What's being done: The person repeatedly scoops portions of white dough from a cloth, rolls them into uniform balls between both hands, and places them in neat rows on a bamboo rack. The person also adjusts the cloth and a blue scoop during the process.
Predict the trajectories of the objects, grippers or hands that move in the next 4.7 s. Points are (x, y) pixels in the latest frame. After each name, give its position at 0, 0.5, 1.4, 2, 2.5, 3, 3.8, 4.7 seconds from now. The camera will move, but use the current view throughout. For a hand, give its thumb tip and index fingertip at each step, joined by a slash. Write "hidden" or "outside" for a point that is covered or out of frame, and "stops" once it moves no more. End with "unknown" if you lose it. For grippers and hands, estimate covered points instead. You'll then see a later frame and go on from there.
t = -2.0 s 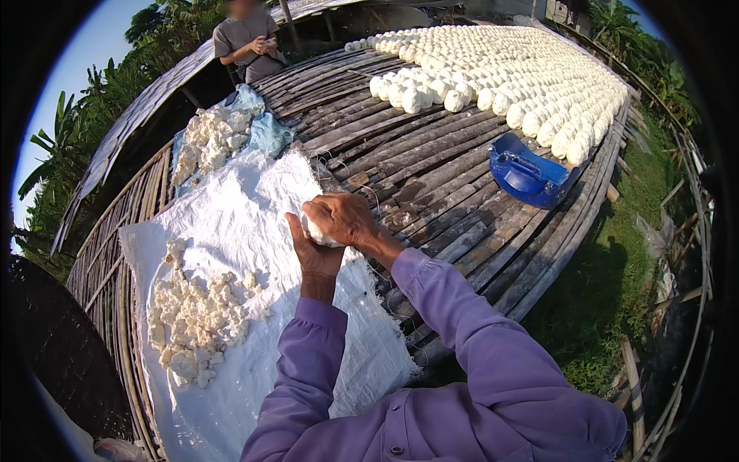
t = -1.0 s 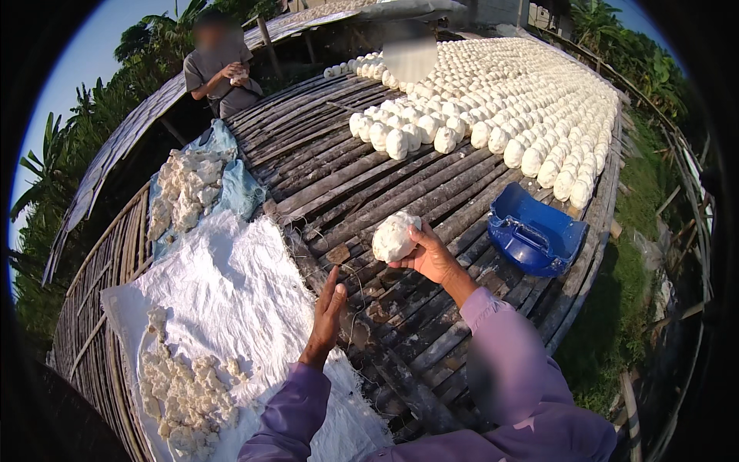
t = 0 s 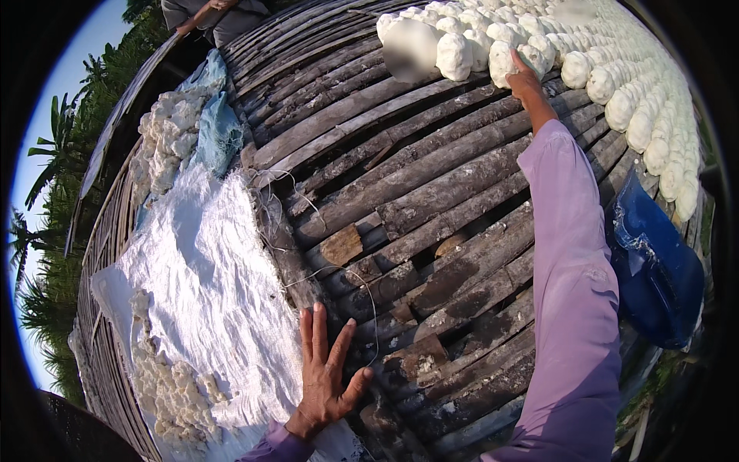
white dough ball: hidden hidden (202, 385) (219, 380) (188, 427) (169, 363) (175, 396) (185, 433)
left hand: (371, 369)/(352, 322) (383, 341)/(354, 296) outside outside (172, 430)/(187, 404) (164, 438)/(178, 406) (162, 411)/(174, 383) (164, 434)/(177, 409)
right hand: (506, 70)/(512, 47) (248, 278)/(253, 253) (200, 396)/(191, 372) (216, 387)/(209, 368) (158, 422)/(173, 411) (142, 348)/(152, 343) (139, 398)/(150, 373) (160, 429)/(165, 418)

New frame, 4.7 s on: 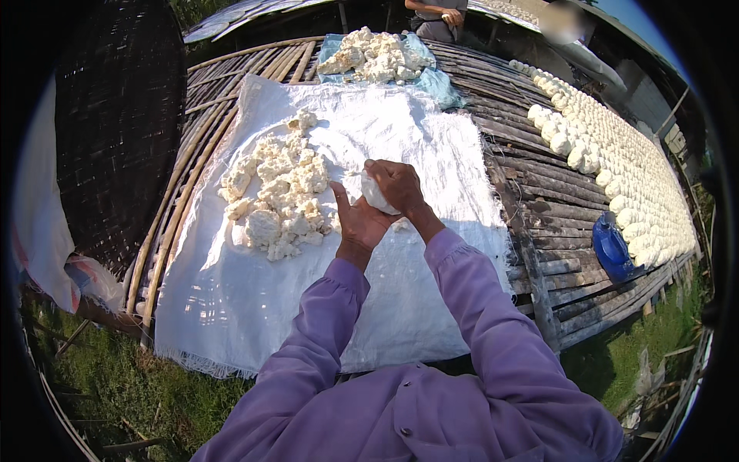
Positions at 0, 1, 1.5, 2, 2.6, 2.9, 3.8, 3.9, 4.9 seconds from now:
white dough ball: (379, 191) (441, 208) (481, 213) (509, 195) (524, 163) (523, 157) (571, 164) (573, 160) hidden
left hand: (333, 184)/(378, 175) (414, 191)/(441, 184) (458, 195)/(476, 188) (485, 174)/(502, 175) (503, 141)/(521, 149) (502, 137)/(518, 147) (524, 212)/(520, 189) (522, 216)/(520, 193) (428, 267)/(422, 243)
right hand: (372, 167)/(367, 170) (448, 185)/(444, 178) (499, 189)/(490, 181) (531, 173)/(518, 164) (536, 140)/(530, 140) (545, 141)/(538, 137) (572, 159)/(579, 161) (571, 154)/(584, 160) (377, 190)/(371, 187)

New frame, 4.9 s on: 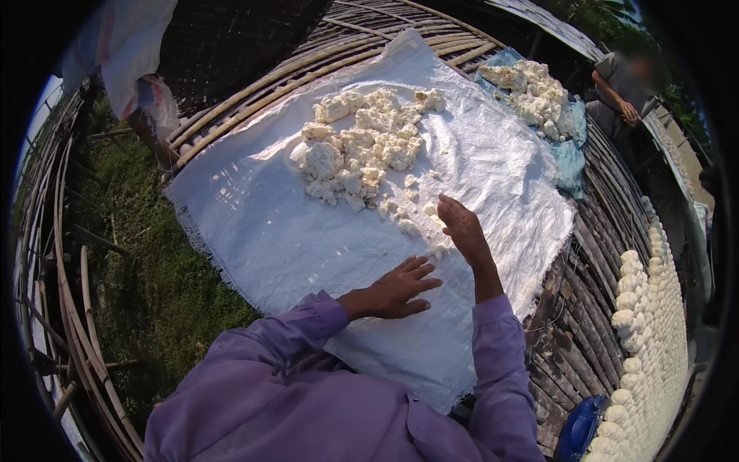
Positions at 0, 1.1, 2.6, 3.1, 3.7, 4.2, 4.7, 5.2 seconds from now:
white dough ball: hidden (359, 191) (369, 192) (407, 189) (428, 208) (476, 240) (554, 312) (583, 360)
right hand: (440, 207)/(440, 200) (347, 205)/(358, 181) (369, 160)/(379, 155) (408, 175)/(422, 162) (447, 201)/(450, 193) (483, 245)/(493, 233) (563, 318)/(569, 302) (594, 364)/(597, 343)

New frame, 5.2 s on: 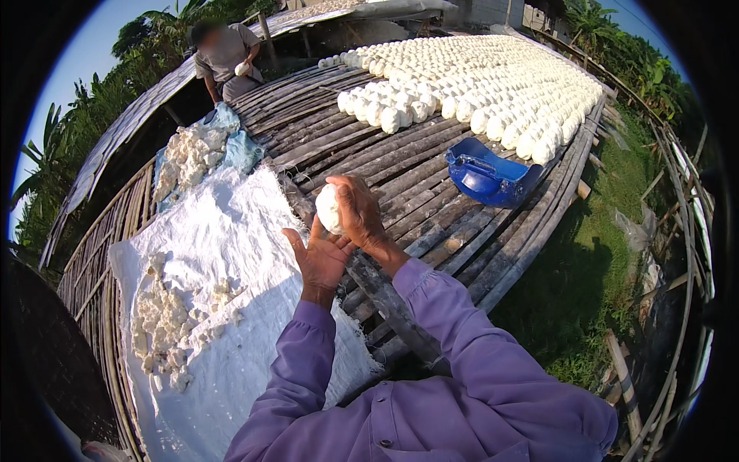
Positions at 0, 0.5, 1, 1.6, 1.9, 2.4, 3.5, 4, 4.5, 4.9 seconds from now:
white dough ball: (331, 208) (352, 196) (358, 186) (381, 169) (405, 154) (461, 112) hidden hidden hidden hidden
white dough ball: hidden hidden hidden hidden hidden hidden hidden hidden (184, 322) (202, 305)
left hand: (283, 227)/(329, 208) (297, 197)/(342, 188) (308, 174)/(349, 171) (337, 152)/(371, 161) (360, 148)/(368, 154) (344, 216)/(339, 192) (279, 311)/(264, 292) (237, 401)/(220, 390) (243, 402)/(225, 389) unknown
right hand: (330, 198)/(326, 187) (345, 166)/(343, 171) (356, 148)/(350, 158) (384, 137)/(379, 139) (409, 134)/(405, 136) (444, 103)/(466, 108) (233, 279)/(236, 279) (164, 333)/(161, 303) (180, 334)/(175, 322) (195, 308)/(192, 295)

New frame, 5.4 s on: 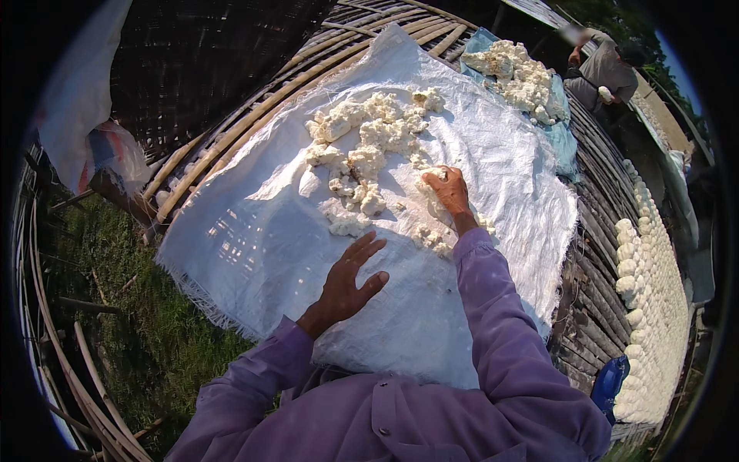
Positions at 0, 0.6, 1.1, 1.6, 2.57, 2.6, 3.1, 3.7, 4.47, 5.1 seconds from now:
white dough ball: (435, 188) (436, 196) (461, 209) (510, 245) (607, 329) (602, 323) (618, 331) (620, 304) (616, 310) (631, 314)
left hand: (384, 273)/(381, 241) (423, 168)/(446, 172) (437, 181)/(470, 190) (492, 213)/(523, 229) (596, 298)/(599, 317) (597, 298)/(600, 314) (611, 302)/(611, 317) (618, 280)/(618, 297) (615, 299)/(605, 299) (558, 327)/(566, 307)
right hand: (423, 178)/(433, 174) (468, 163)/(460, 149) (499, 198)/(494, 187) (540, 246)/(533, 232) (618, 326)/(610, 315) (619, 327)/(614, 315) (630, 331)/(624, 319) (635, 312)/(631, 302) (624, 315)/(622, 308) (631, 309)/(634, 320)

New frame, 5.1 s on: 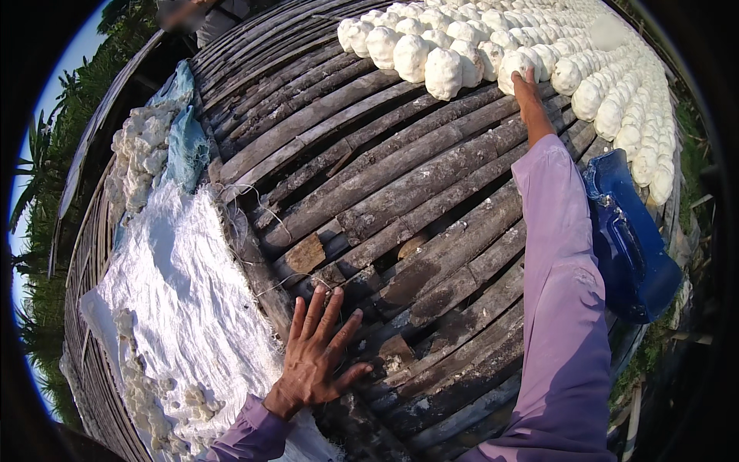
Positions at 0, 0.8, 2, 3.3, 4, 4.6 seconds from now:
white dough ball: hidden hidden (145, 383) (163, 427) (167, 454) (184, 455)
left hand: (371, 366)/(359, 313) (343, 441)/(328, 415) outside (161, 460)/(165, 434) (160, 450)/(157, 432) (170, 451)/(172, 435)
right hand: (509, 69)/(533, 68) (209, 409)/(216, 390) (136, 388)/(133, 370) (149, 430)/(151, 409) (143, 458)/(139, 442) (161, 456)/(160, 442)

